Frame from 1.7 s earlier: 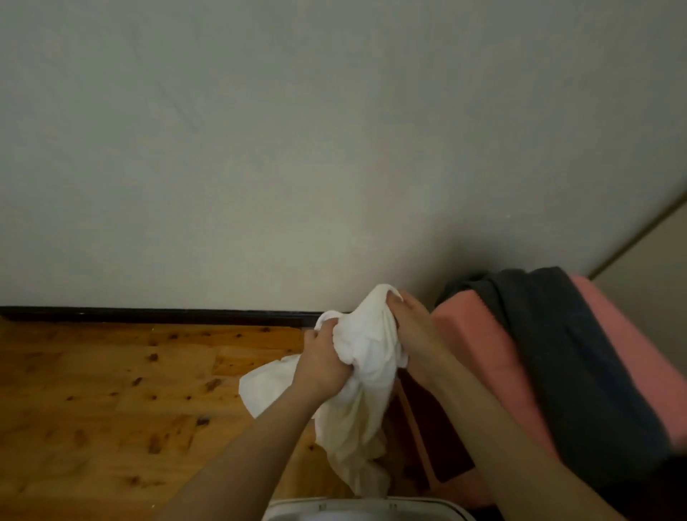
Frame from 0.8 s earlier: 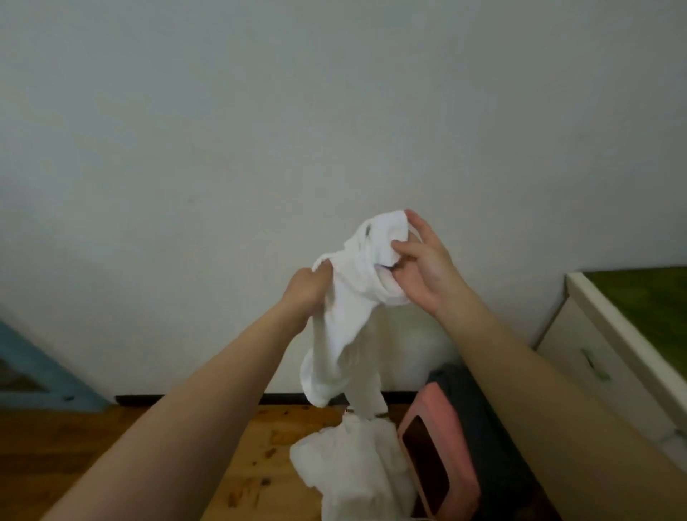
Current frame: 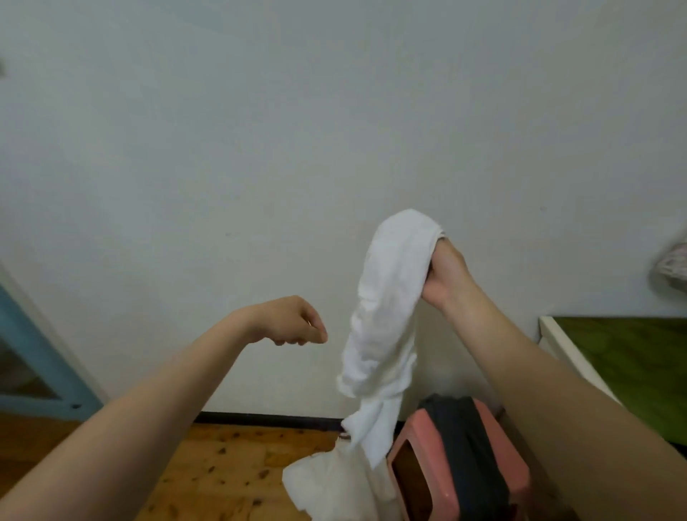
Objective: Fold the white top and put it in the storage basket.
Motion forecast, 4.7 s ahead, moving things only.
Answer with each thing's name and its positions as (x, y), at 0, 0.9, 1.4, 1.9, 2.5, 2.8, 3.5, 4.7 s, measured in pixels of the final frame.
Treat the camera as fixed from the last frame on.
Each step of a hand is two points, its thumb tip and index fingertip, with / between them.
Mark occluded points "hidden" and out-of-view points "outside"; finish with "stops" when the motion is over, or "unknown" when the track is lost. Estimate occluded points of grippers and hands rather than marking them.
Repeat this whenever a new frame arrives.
white long-sleeved top: (383, 317) (357, 355) (345, 344) (331, 362) (341, 389) (352, 363) (316, 374) (339, 383)
left hand: (325, 335)/(326, 336) (313, 287)/(305, 262) (275, 241)/(300, 242) (206, 287)/(228, 293) (315, 280)/(326, 278) (347, 253)/(355, 255) (353, 240)/(321, 244) (346, 236)/(348, 267)
right hand: (402, 233)/(401, 227) (435, 218)/(434, 228) (413, 366)/(410, 342) (436, 277)/(429, 273) (351, 270)/(359, 273) (346, 273)/(341, 268) (375, 320)/(384, 322) (341, 299)/(349, 270)

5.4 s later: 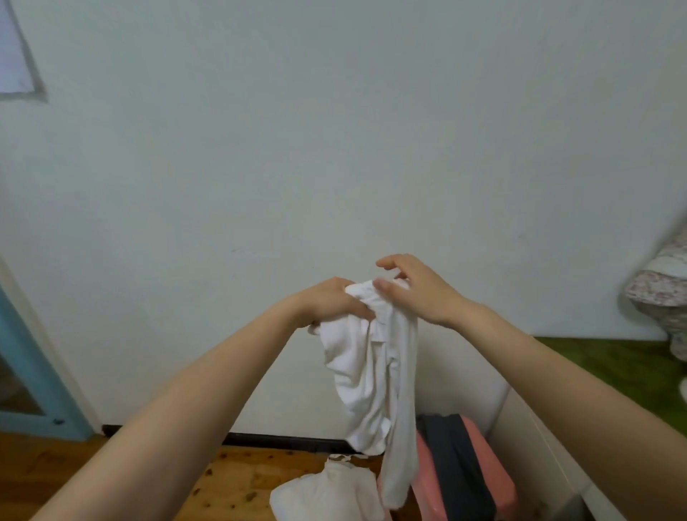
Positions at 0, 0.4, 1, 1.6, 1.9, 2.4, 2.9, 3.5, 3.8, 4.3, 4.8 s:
white long-sleeved top: (372, 360) (368, 380) (374, 367) (365, 364) (369, 374) (377, 376) (378, 387) (384, 375) (376, 373) (388, 377) (375, 358)
left hand: (372, 316)/(365, 311) (375, 301)/(371, 318) (368, 334)/(361, 315) (371, 318)/(367, 307) (372, 351)/(374, 304) (386, 348)/(373, 325) (391, 340)/(385, 308) (386, 352)/(389, 298) (383, 333)/(375, 307) (390, 377)/(392, 304) (373, 346)/(370, 312)
right hand: (372, 279)/(375, 268) (373, 329)/(373, 290) (367, 335)/(368, 282) (380, 330)/(371, 282) (383, 321)/(386, 312) (387, 327)/(383, 310) (378, 358)/(375, 300) (377, 334)/(379, 311) (375, 366)/(372, 309) (384, 354)/(386, 330) (391, 353)/(389, 311)

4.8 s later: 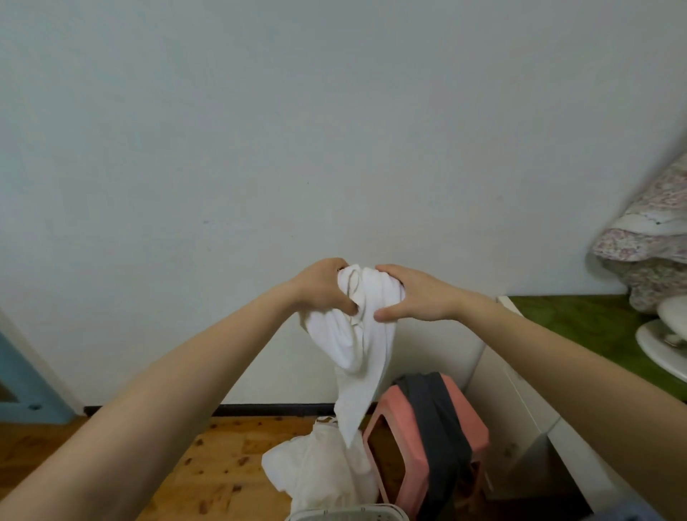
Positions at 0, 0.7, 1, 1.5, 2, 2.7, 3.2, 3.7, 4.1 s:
white long-sleeved top: (357, 322) (382, 332) (384, 324) (368, 292) (359, 315) (370, 334) (361, 301) (347, 308) (346, 344)
left hand: (355, 311)/(351, 278) (378, 352)/(388, 265) (372, 339)/(383, 279) (370, 302)/(354, 299) (356, 312)/(340, 306) (375, 349)/(375, 293) (367, 285)/(359, 296) (355, 297)/(348, 305) (353, 340)/(348, 338)
right hand: (373, 317)/(371, 275) (373, 308)/(371, 290) (379, 305)/(376, 300) (368, 304)/(400, 249) (366, 332)/(370, 250) (363, 330)/(364, 295) (371, 301)/(370, 285) (379, 290)/(381, 304) (346, 332)/(353, 342)

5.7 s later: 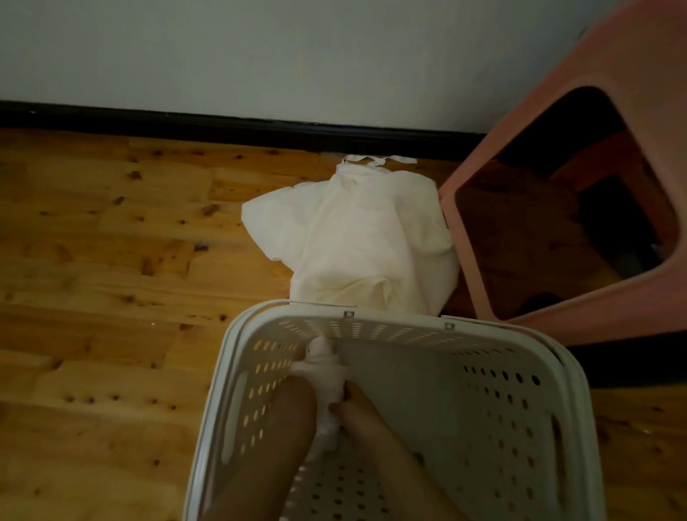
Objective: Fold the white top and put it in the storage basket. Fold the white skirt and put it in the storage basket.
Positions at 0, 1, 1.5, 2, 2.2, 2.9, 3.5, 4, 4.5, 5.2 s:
white long-sleeved top: (322, 392) (312, 355) (312, 355) hidden hidden hidden hidden hidden hidden hidden
cream-white dress (skirt) with bow: (363, 238) (363, 238) (385, 30) hidden hidden hidden hidden hidden hidden hidden
left hand: (325, 376)/(309, 395) (351, 212)/(334, 182) unknown
right hand: (324, 401)/(329, 385) (373, 230)/(415, 181) unknown

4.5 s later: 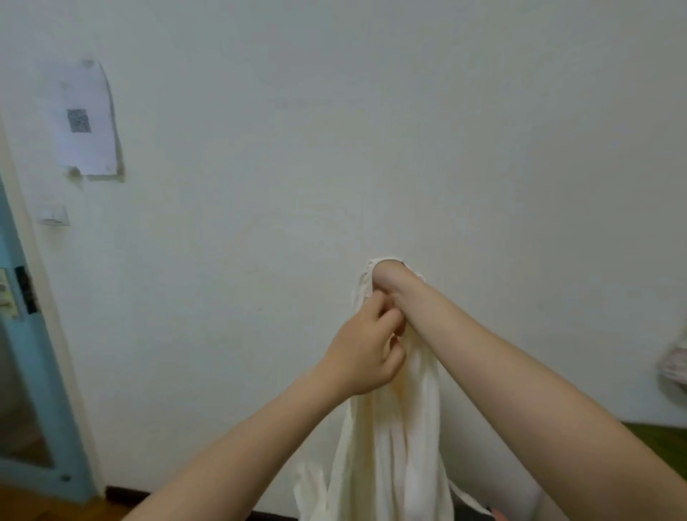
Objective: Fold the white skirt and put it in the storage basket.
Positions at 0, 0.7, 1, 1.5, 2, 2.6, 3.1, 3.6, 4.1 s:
cream-white dress (skirt) with bow: (389, 430) (361, 449) (348, 453) (347, 450) (346, 444) (344, 487) (350, 465) (361, 470) (365, 450)
left hand: (391, 334)/(396, 329) (255, 299)/(261, 303) (281, 289)/(285, 299) (286, 268)/(291, 275) (278, 278)/(280, 285) (260, 306)/(266, 305) (275, 311)/(268, 321) (351, 297)/(350, 296) (361, 261)/(364, 264)
right hand: (375, 276)/(375, 270) (440, 355)/(451, 353) (443, 346)/(444, 343) (423, 370)/(441, 371) (419, 337)/(421, 342) (423, 416)/(416, 416) (424, 315)/(448, 322) (359, 282)/(360, 289) (348, 283)/(356, 268)

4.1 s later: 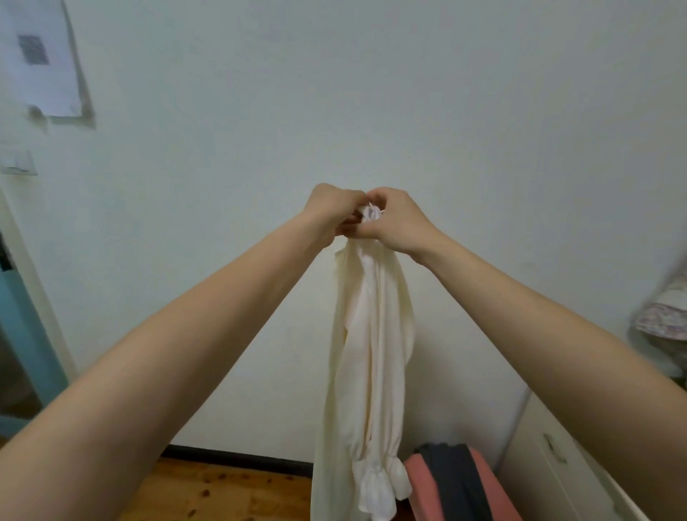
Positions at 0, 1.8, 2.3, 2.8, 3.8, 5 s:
cream-white dress (skirt) with bow: (365, 387) (337, 358) (345, 363) (350, 370) (373, 379) (376, 392)
left hand: (360, 207)/(363, 210) (356, 205)/(353, 226) (372, 210)/(367, 229) (373, 228)/(365, 242) (372, 225)/(348, 229) (365, 302)/(371, 306)

